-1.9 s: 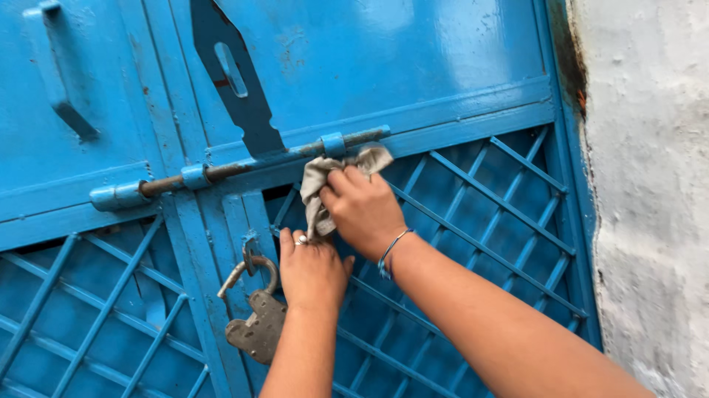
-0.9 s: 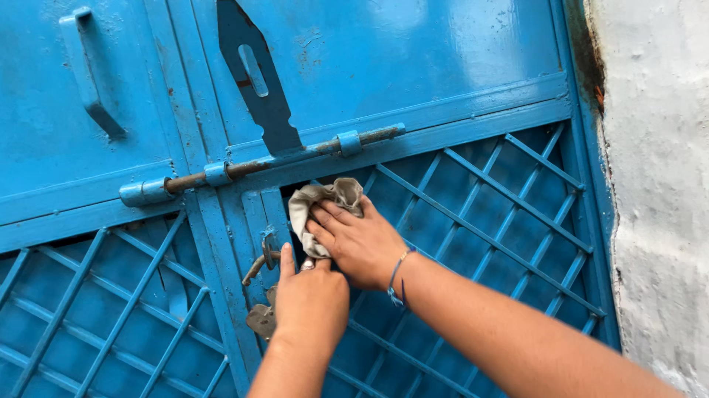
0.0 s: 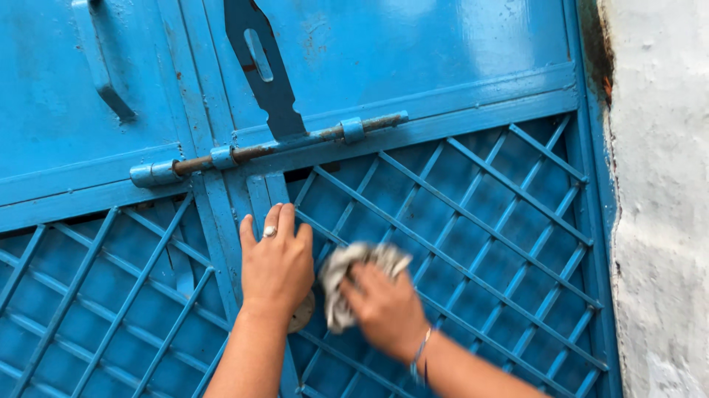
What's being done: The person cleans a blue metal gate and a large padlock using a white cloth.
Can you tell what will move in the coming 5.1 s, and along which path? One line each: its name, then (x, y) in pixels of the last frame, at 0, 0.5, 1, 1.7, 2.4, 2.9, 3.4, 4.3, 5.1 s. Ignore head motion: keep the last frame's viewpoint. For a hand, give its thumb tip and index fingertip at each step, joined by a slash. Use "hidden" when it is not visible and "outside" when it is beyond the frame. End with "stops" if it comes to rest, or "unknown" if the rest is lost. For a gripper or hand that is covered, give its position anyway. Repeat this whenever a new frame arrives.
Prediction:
white cloth: (354, 276) (344, 275) (336, 272) (408, 247) (357, 290) (363, 304) (359, 301) (356, 276) (358, 295)
large metal padlock: (297, 310) (301, 301) (307, 295) (306, 307) (258, 294) (253, 298) (247, 294) stops
left hand: (299, 245)/(300, 236) (309, 223)/(308, 230) (316, 220)/(316, 222) (318, 248)/(331, 238) (318, 263)/(312, 248) (324, 283)/(303, 275) (320, 274)/(303, 269) (305, 264)/(303, 268) (304, 266)/(302, 269)
right hand: (355, 299)/(345, 277) (353, 300)/(346, 291) (346, 288)/(334, 263) (414, 268)/(402, 251) (360, 312)/(348, 285) (375, 326)/(352, 301) (371, 319)/(350, 294) (345, 290)/(347, 283) (363, 307)/(350, 286)

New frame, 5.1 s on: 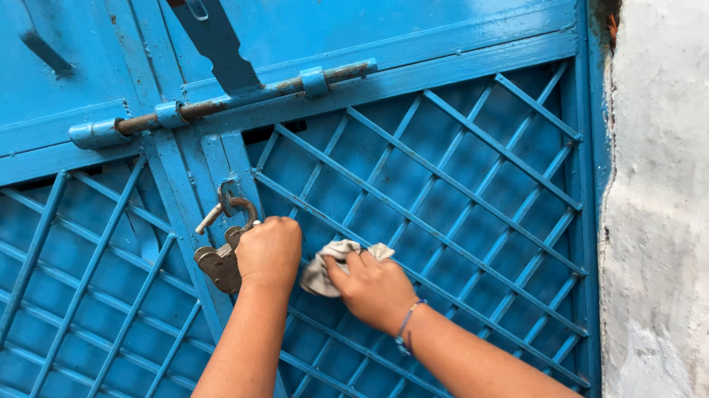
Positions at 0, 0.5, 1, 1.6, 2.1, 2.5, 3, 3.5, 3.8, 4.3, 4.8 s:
white cloth: (337, 264) (341, 266) (342, 266) (344, 264) (313, 244) (311, 253) (351, 271) (348, 279) (335, 296) (295, 288) (309, 277)
large metal padlock: (223, 263) (220, 262) (221, 263) (229, 264) (221, 265) (220, 275) (219, 271) (240, 268) stops
left hand: (282, 233)/(280, 236) (280, 231)/(278, 233) (304, 248)/(279, 238) (306, 253)/(294, 235) (289, 218)/(286, 221) (285, 198)/(278, 205) (290, 206)/(286, 204) (300, 291)/(301, 285) (292, 314)/(291, 312) (263, 320)/(259, 288) (261, 304)/(260, 275)
right hand: (341, 277)/(328, 254) (350, 281)/(333, 261) (350, 282)/(336, 263) (352, 282)/(340, 263) (323, 266)/(306, 234) (335, 280)/(308, 256) (363, 293)/(350, 265) (366, 310)/(331, 271) (335, 335)/(324, 311) (299, 315)/(280, 281) (282, 315)/(281, 302)

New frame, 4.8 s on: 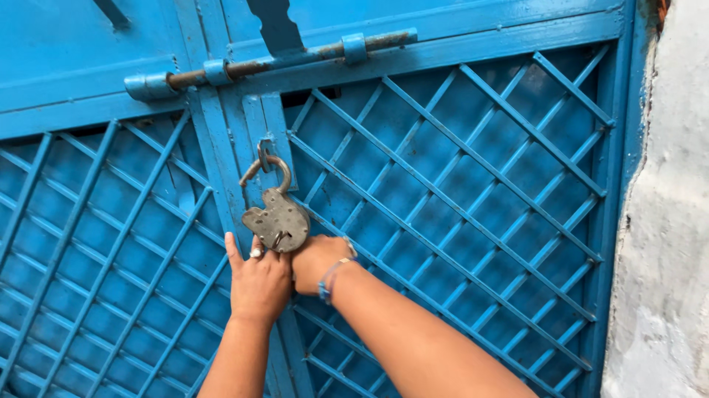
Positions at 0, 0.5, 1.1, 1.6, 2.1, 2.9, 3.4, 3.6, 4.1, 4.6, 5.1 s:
white cloth: (330, 245) (322, 317) (311, 322) (322, 286) (268, 281) (299, 287) (349, 265) (337, 269) (351, 260) (375, 266) (347, 266)
left hand: (284, 266)/(285, 239) (287, 280)/(280, 242) (288, 300)/(278, 258) (276, 295)/(276, 260) (268, 272)/(240, 245) (280, 287)/(276, 266) (304, 272)/(297, 263) (306, 269)/(293, 272) (316, 255)/(313, 272) (323, 255)/(312, 265) (329, 253)/(310, 259)
right hand: (304, 277)/(303, 266) (324, 332)/(310, 308) (328, 336)/(305, 307) (308, 312)/(293, 279) (276, 292)/(276, 277) (304, 311)/(306, 297) (342, 289)/(338, 260) (341, 297)/(334, 259) (334, 273)/(335, 265) (337, 274)/(340, 264) (342, 281)/(339, 267)

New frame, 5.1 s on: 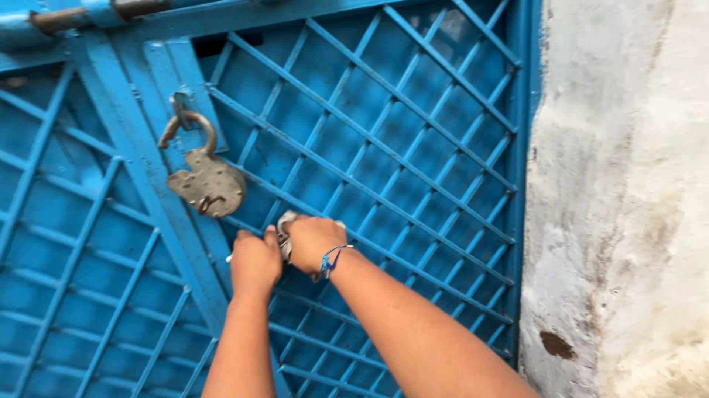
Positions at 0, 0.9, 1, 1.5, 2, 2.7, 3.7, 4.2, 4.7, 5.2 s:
white cloth: (295, 234) (306, 220) (305, 220) (316, 223) (305, 192) (292, 200) (325, 165) (324, 153) (348, 117) (388, 65)
left hand: (272, 225)/(251, 236) (273, 220)/(255, 232) (271, 220)/(254, 232) (274, 224)/(255, 237) (269, 229)/(250, 240) (272, 230)/(251, 241) (262, 236)/(252, 251) (301, 157)/(292, 150) (331, 167)/(296, 152) (334, 175)/(290, 149)
right hand: (292, 251)/(287, 237) (281, 236)/(284, 232) (281, 238)/(283, 233) (291, 252)/(291, 244) (316, 222)/(304, 175) (299, 212)/(293, 203) (331, 184)/(325, 152) (319, 165)/(320, 161) (357, 125)/(346, 95) (398, 79)/(407, 50)

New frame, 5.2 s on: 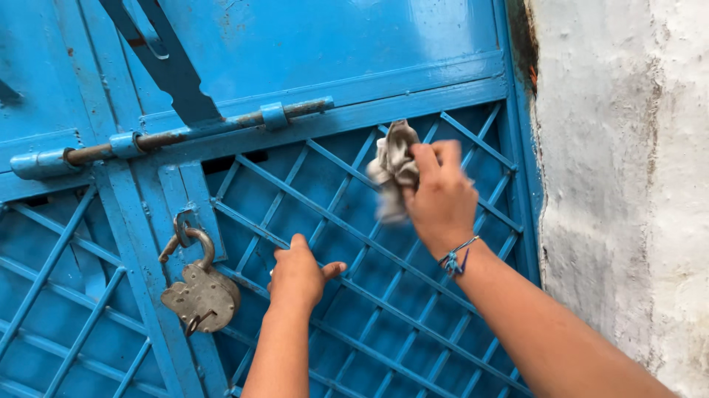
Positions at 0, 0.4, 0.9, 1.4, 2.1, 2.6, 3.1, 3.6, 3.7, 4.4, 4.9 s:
white cloth: (394, 168) (364, 205) (362, 210) (363, 210) (424, 195) (413, 194) (400, 231) (384, 240) (382, 240) (370, 266) (367, 279)
right hand: (405, 180)/(412, 155) (357, 237)/(348, 211) (359, 237)/(348, 225) (368, 239)/(352, 226) (430, 230)/(419, 197) (416, 219)/(424, 211) (408, 259)/(402, 242) (407, 260)/(398, 249) (402, 254)/(392, 247) (365, 306)/(375, 270) (380, 315)/(378, 301)

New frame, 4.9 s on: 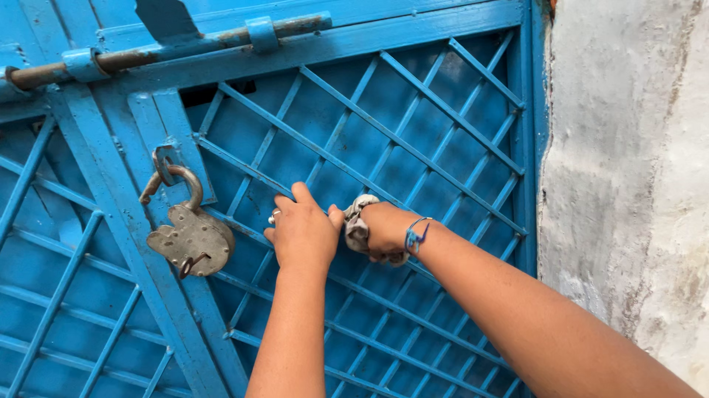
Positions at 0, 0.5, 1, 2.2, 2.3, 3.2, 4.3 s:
white cloth: (361, 226) (350, 270) (339, 266) (312, 309) (331, 304) (304, 353) (293, 390)
left hand: (335, 210)/(301, 198) (336, 208)/(302, 195) (339, 211)/(304, 198) (289, 289)/(273, 279) (295, 289)/(276, 280) (291, 312)/(260, 289) (269, 339)/(271, 335)
right hand: (376, 261)/(373, 247) (361, 295)/(347, 269) (346, 288)/(348, 272) (321, 324)/(321, 315) (331, 330)/(332, 316) (309, 378)/(308, 352) (294, 388)/(291, 376)

